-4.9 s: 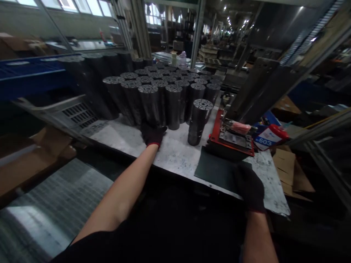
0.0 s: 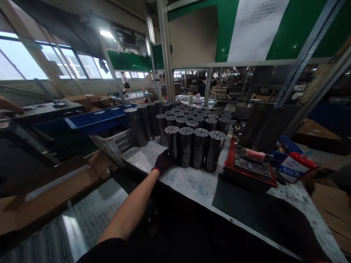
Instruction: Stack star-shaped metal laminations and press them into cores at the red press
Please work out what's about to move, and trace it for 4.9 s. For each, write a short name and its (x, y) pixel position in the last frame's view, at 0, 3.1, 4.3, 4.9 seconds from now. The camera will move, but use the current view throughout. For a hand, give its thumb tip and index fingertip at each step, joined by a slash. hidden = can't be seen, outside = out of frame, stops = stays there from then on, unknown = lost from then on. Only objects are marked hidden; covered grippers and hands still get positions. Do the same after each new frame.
right hand: (268, 198)/(266, 200) (247, 175)/(245, 166) (247, 185)/(246, 184) (243, 188)/(243, 198)

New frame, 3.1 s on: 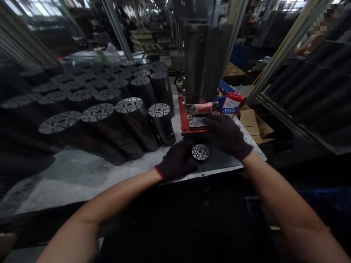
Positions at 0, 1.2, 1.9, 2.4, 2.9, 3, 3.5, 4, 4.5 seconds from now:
right hand: (204, 134)/(200, 126) (206, 143)/(205, 141) (204, 147)/(205, 155) (199, 130)/(198, 119) (214, 148)/(209, 147) (212, 143)/(207, 148) (199, 130)/(199, 117) (215, 151)/(209, 150) (208, 146)/(204, 151)

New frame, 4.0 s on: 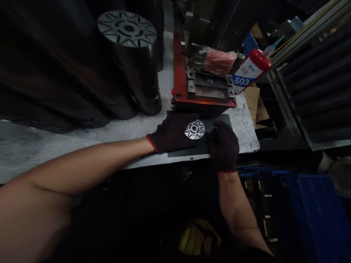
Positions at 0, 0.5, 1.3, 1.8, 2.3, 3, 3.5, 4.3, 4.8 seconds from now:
left hand: (195, 140)/(198, 117) (199, 138)/(199, 117) (200, 139)/(201, 120) (201, 138)/(202, 122) (197, 140)/(204, 120) (203, 138)/(198, 127) (199, 141)/(204, 119) (200, 138)/(202, 121) (198, 146)/(201, 120)
right hand: (213, 134)/(205, 131) (206, 127)/(198, 132) (199, 97)/(197, 80) (204, 121)/(197, 130) (202, 104)/(205, 81) (201, 125)/(196, 129) (204, 106)/(205, 87) (202, 126)/(196, 131) (205, 98)/(204, 90)

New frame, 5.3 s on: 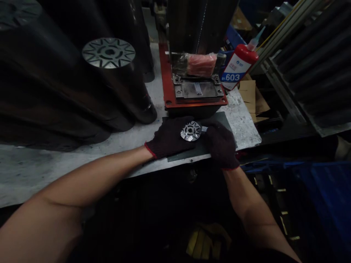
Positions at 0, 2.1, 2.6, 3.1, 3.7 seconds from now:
right hand: (208, 130)/(202, 127) (192, 101)/(191, 88) (197, 126)/(193, 132) (199, 131)/(193, 124) unknown

